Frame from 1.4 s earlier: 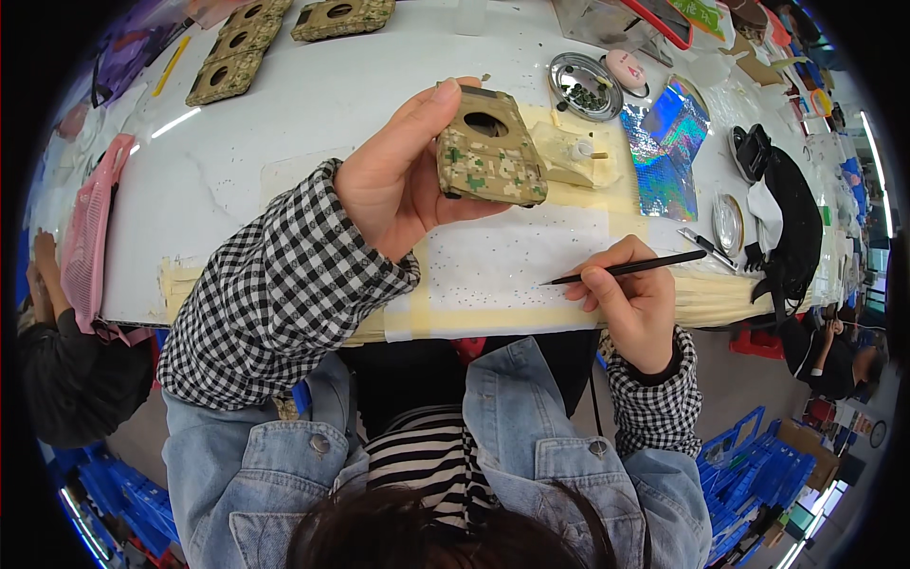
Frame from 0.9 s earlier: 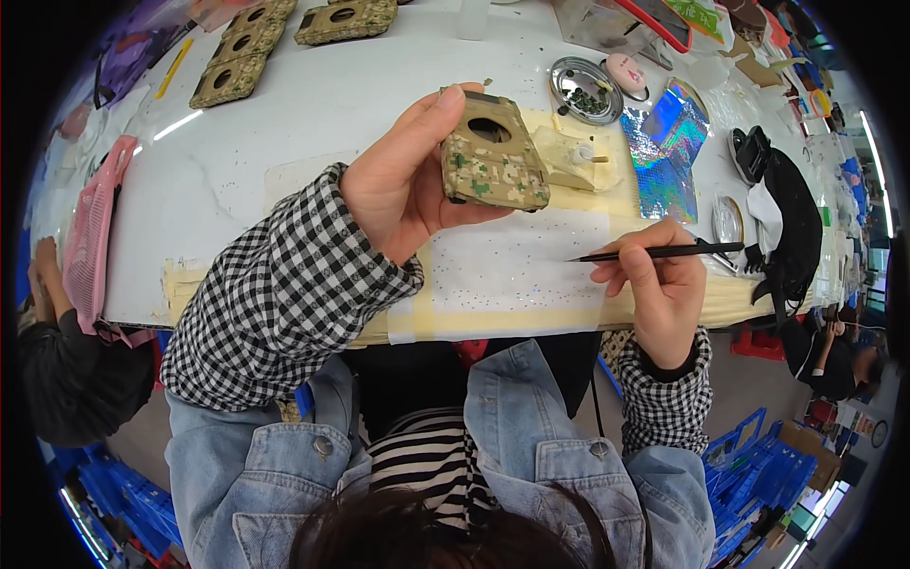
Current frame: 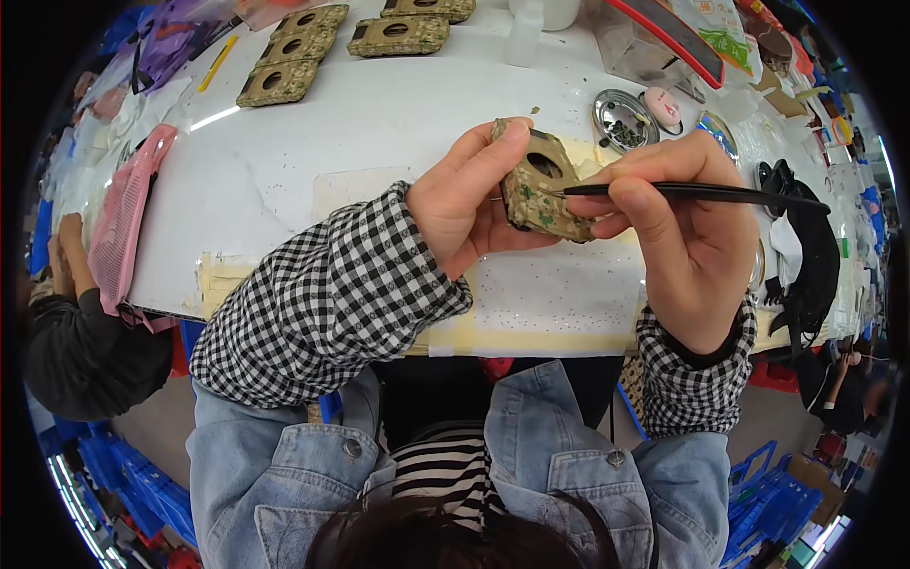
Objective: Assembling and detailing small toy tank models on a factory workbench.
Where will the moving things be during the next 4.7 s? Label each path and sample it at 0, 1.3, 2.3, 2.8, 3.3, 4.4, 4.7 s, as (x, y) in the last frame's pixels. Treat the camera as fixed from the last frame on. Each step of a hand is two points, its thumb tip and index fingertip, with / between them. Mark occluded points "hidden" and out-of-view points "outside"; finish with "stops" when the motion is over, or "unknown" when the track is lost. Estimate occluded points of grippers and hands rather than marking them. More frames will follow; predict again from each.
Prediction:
black tweezers: (694, 191) (690, 192) (688, 202) (769, 216) (684, 237) stops
right hand: (623, 185)/(626, 178) (613, 188)/(616, 175) (609, 196)/(617, 182) (768, 200)/(741, 166) (651, 204)/(667, 188) (631, 189)/(638, 181) (630, 191)/(635, 181)

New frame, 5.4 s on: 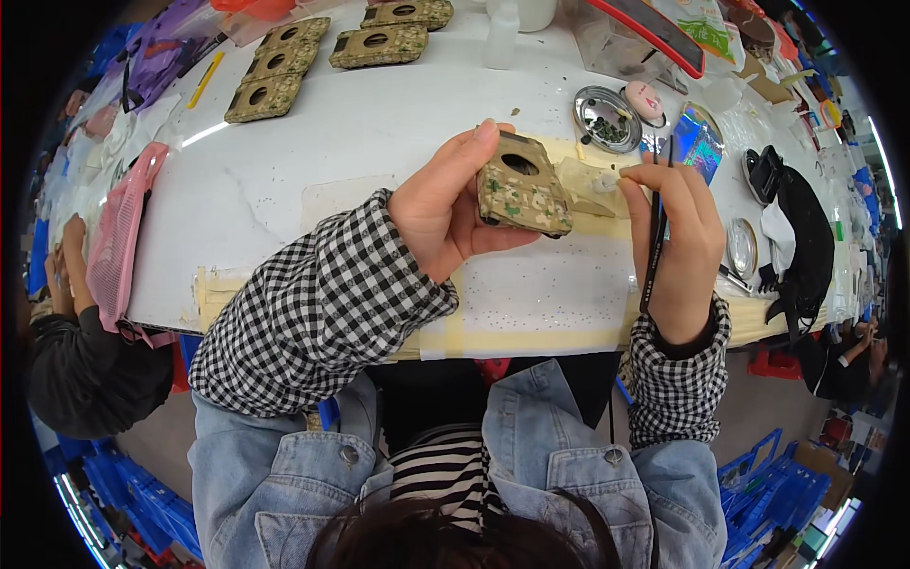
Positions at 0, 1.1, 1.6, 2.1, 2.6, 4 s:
black tweezers: (657, 228) (659, 300) (658, 301) (659, 301) (657, 301) (680, 165)
right hand: (631, 187)/(646, 169) (628, 300)/(626, 304) (627, 300)/(625, 302) (627, 300)/(625, 304) (627, 300)/(624, 304) (611, 174)/(606, 169)

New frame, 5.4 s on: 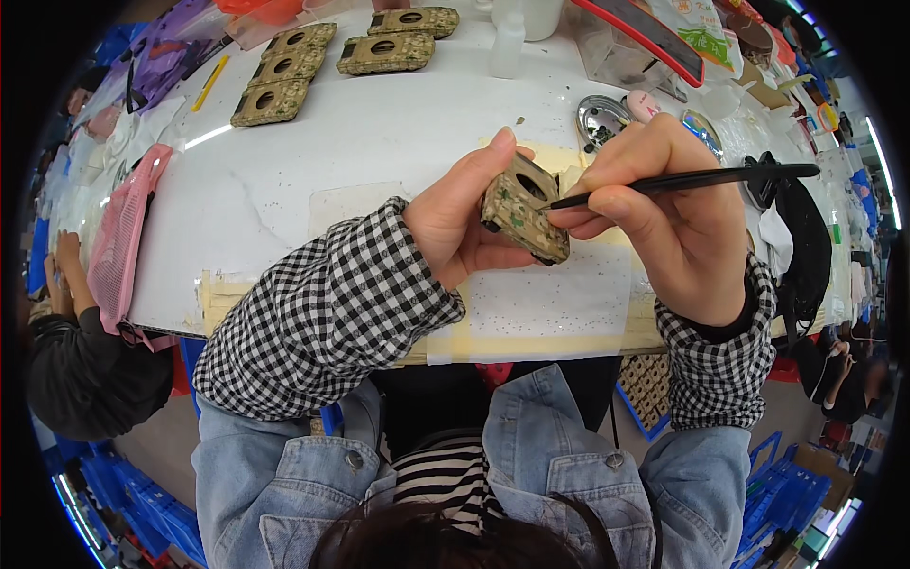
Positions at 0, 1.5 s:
black tweezers: (680, 179) (658, 234)
left hand: (501, 128)/(557, 171) (478, 123)/(532, 153)
right hand: (599, 196)/(600, 181) (622, 203)/(632, 186)

